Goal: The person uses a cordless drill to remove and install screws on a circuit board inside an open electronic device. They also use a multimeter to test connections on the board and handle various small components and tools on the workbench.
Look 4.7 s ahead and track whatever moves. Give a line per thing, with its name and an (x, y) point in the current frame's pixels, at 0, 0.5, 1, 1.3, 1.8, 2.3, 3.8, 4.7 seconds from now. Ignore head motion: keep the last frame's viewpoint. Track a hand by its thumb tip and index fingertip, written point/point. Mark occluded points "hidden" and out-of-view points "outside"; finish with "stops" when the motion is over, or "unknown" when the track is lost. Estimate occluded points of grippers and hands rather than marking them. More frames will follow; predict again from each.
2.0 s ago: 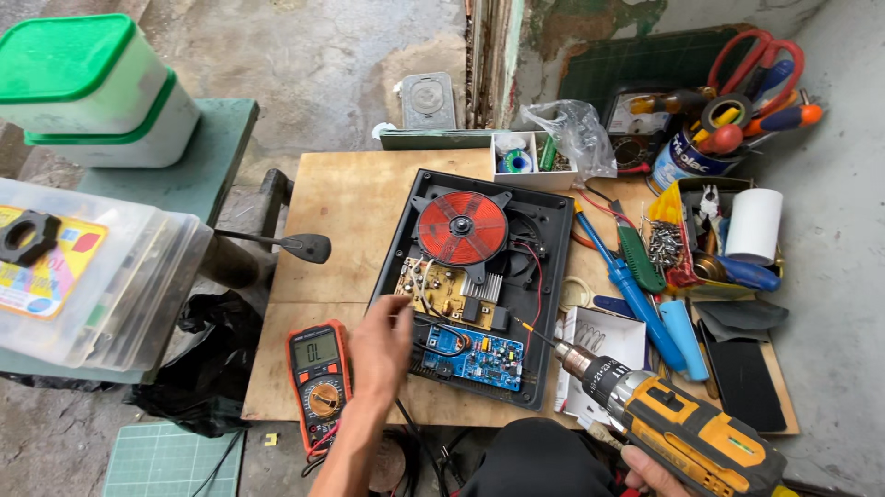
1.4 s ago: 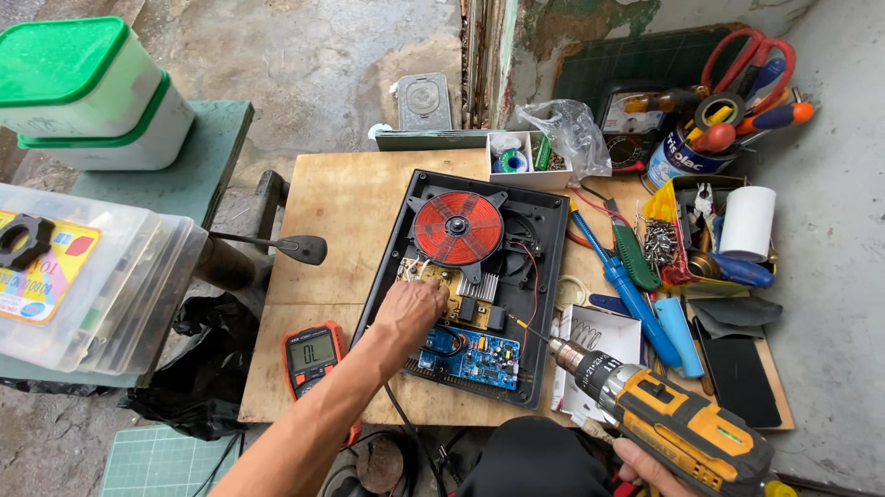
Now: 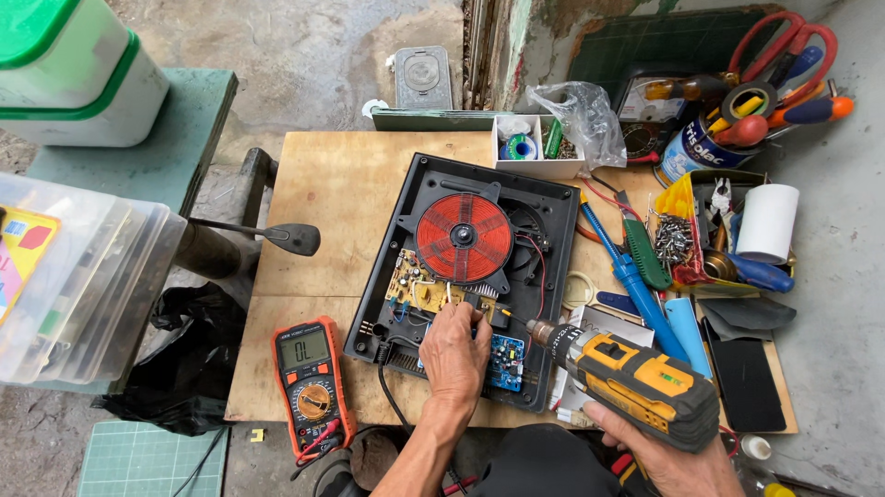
yellow and black cordless drill: (633, 382) (622, 364) (613, 350) (611, 347) (560, 274) (535, 261) stops
right hand: (594, 413)/(604, 369) (583, 397)/(587, 346) (575, 380)/(574, 342) (572, 379)/(571, 349) (539, 323)/(532, 273) (527, 303)/(528, 277) (511, 311)/(535, 298) (512, 315)/(538, 309)

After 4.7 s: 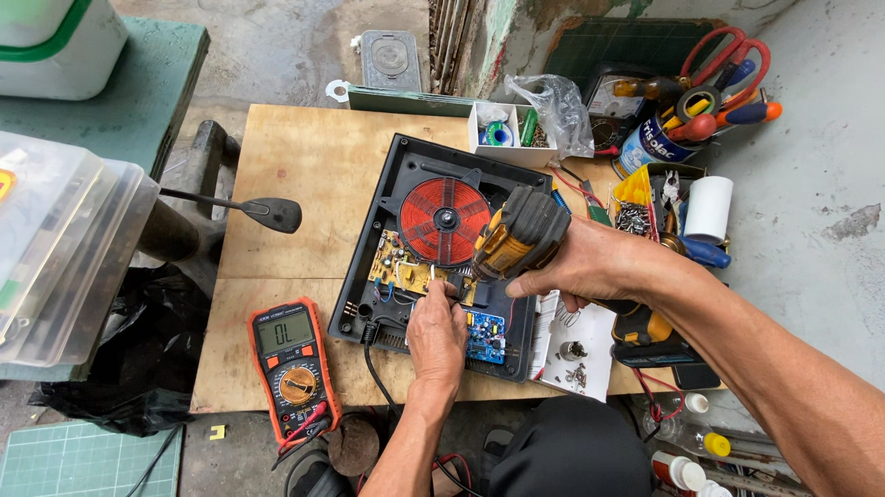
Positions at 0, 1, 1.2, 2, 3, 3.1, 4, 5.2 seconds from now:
yellow and black cordless drill: (526, 236) (523, 236) (526, 234) (515, 255) (694, 205) (682, 203) (684, 212) (675, 205)
left hand: (453, 311)/(451, 297) (452, 310)/(450, 296) (452, 311)/(450, 296) (455, 308)/(451, 293) (452, 351)/(452, 334) (422, 344)/(424, 327) (397, 281)/(391, 280) (411, 289)/(407, 285)
right hand: (503, 288)/(525, 282) (499, 291)/(525, 289) (506, 289)/(532, 288) (531, 301)/(507, 257) (619, 219)/(639, 194) (611, 213)/(628, 193) (627, 216)/(633, 204) (624, 210)/(627, 193)

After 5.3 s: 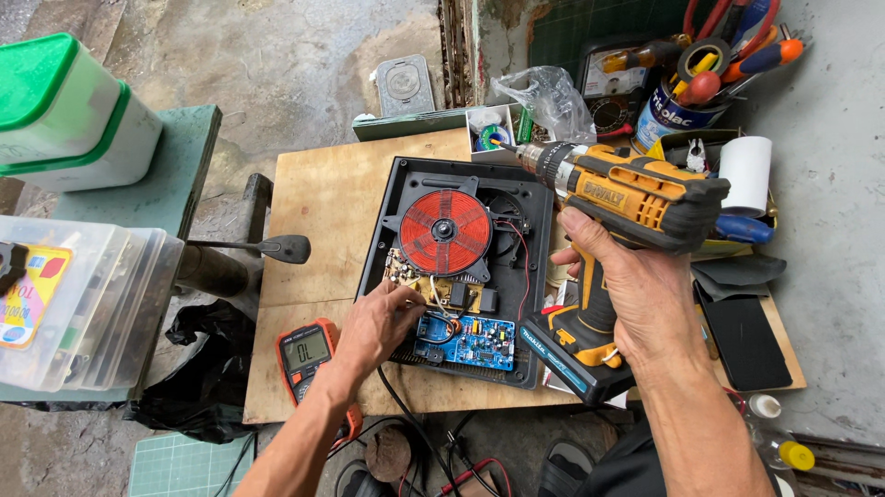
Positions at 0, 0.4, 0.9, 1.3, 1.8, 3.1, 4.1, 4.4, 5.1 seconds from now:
yellow and black cordless drill: (631, 200) (625, 203) (624, 203) (621, 201) (626, 205) (538, 279) (552, 257) (556, 251) (564, 244)
left hand: (422, 309)/(418, 303) (448, 316)/(436, 303) (464, 316)/(451, 317) (460, 312)/(453, 316) (463, 312)/(452, 318) (476, 331)/(461, 310) (423, 308)/(421, 307) (416, 304)/(416, 307) (411, 295)/(407, 300)
right hand: (566, 214)/(581, 198) (565, 220)/(577, 209) (564, 223)/(575, 211) (566, 221)/(574, 209) (571, 221)/(576, 211) (509, 318)/(515, 285) (521, 297)/(527, 282) (527, 291)/(533, 276) (533, 282)/(543, 265)

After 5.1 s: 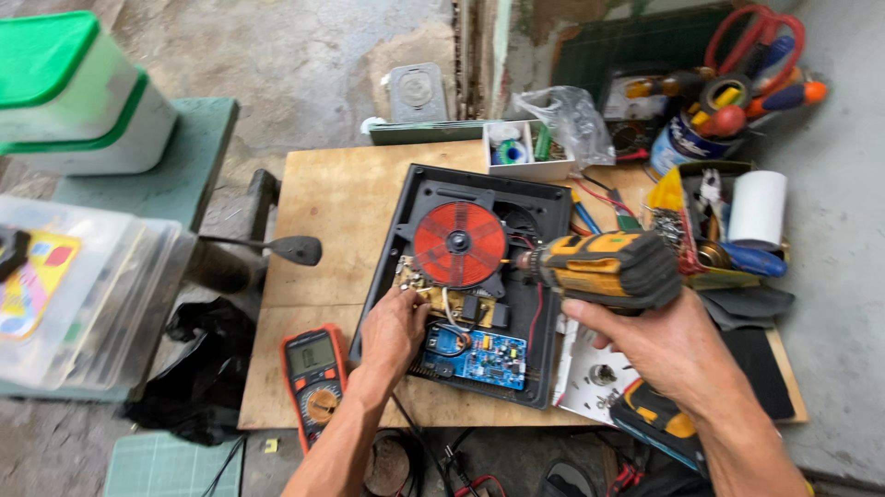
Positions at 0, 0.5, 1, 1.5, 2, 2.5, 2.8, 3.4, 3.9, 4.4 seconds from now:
yellow and black cordless drill: (604, 269) (666, 249) outside (883, 321) (855, 306) (852, 309) (855, 308) (839, 305) (856, 315) (834, 312)
left hand: (427, 305)/(422, 310) (374, 353)/(381, 339) (571, 487)/(568, 484) (585, 374)/(610, 372) (575, 392)/(582, 398) (583, 395)/(597, 392) (584, 388)/(600, 397) (605, 365)/(601, 373) (604, 394)/(596, 392) (594, 350)/(586, 350)
right hand: (571, 305)/(579, 288) (611, 273)/(627, 260) (804, 316)/(821, 308) (789, 322)/(795, 316) (768, 311)/(777, 294) (766, 311)/(779, 292) (766, 311)/(781, 286) (758, 310)/(775, 276) (775, 321)/(795, 282) (756, 323)/(754, 312)

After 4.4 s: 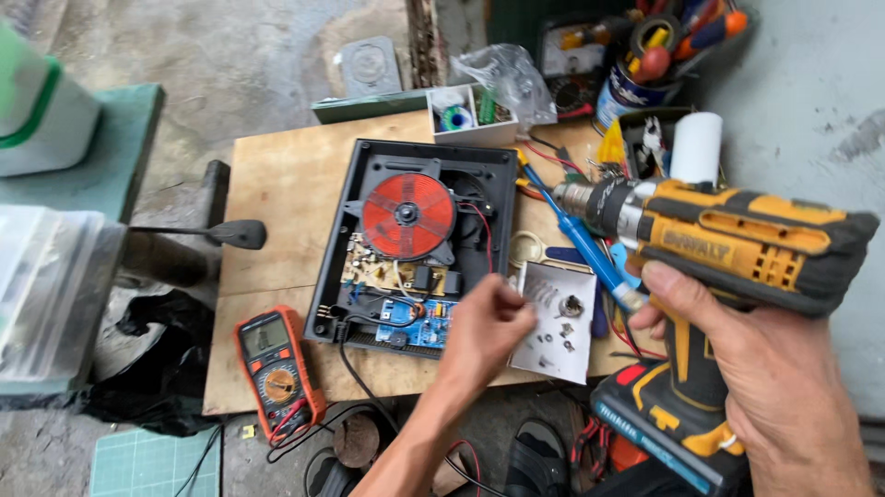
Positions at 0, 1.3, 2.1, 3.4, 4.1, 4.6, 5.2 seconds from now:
yellow and black cordless drill: (719, 248) (562, 382) (559, 392) (581, 281) (559, 291) (530, 293) (511, 297)
small metal screw: (530, 305) (332, 354) (352, 357) hidden hidden hidden hidden
left hand: (529, 313)/(520, 314) (312, 352)/(335, 348) (335, 350)/(356, 349) (387, 289)/(392, 291) (394, 288)/(388, 288) (401, 286)/(398, 280) (401, 287)/(393, 288)
right hand: (649, 267)/(653, 258) (517, 418)/(500, 398) (519, 433)/(522, 439) (538, 298)/(534, 270) (515, 310)/(507, 317) (491, 319)/(502, 350) (475, 322)/(478, 317)

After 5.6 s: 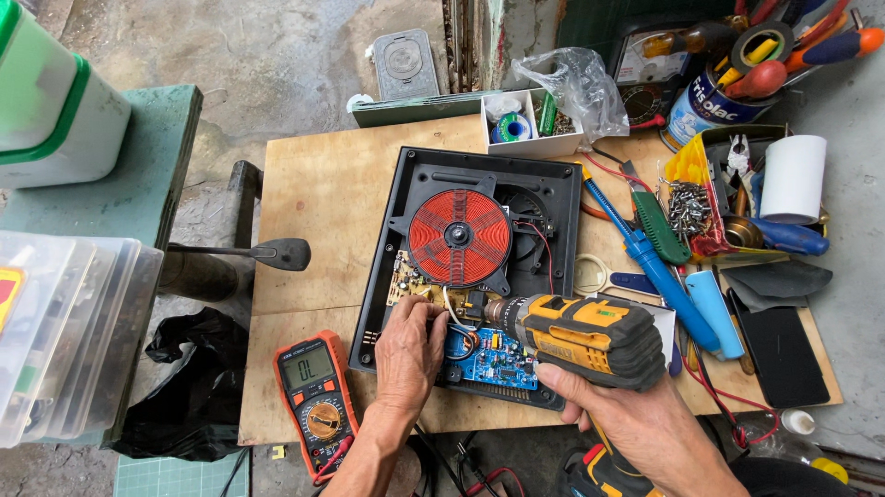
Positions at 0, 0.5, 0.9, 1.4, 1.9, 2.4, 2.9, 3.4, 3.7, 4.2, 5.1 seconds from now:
yellow and black cordless drill: (584, 338) (578, 341) (582, 345) (566, 347) (490, 275) (464, 278) (468, 271) (461, 275) (459, 271) (463, 269) (444, 281)
right hand: (545, 371)/(547, 368) (541, 375)/(543, 377) (541, 380)/(544, 375) (528, 388)/(527, 346) (470, 341)/(496, 315) (453, 340)/(482, 323) (459, 339)/(485, 314) (453, 340)/(479, 320) (454, 340)/(479, 319) (451, 338)/(474, 311) (448, 349)/(461, 316)

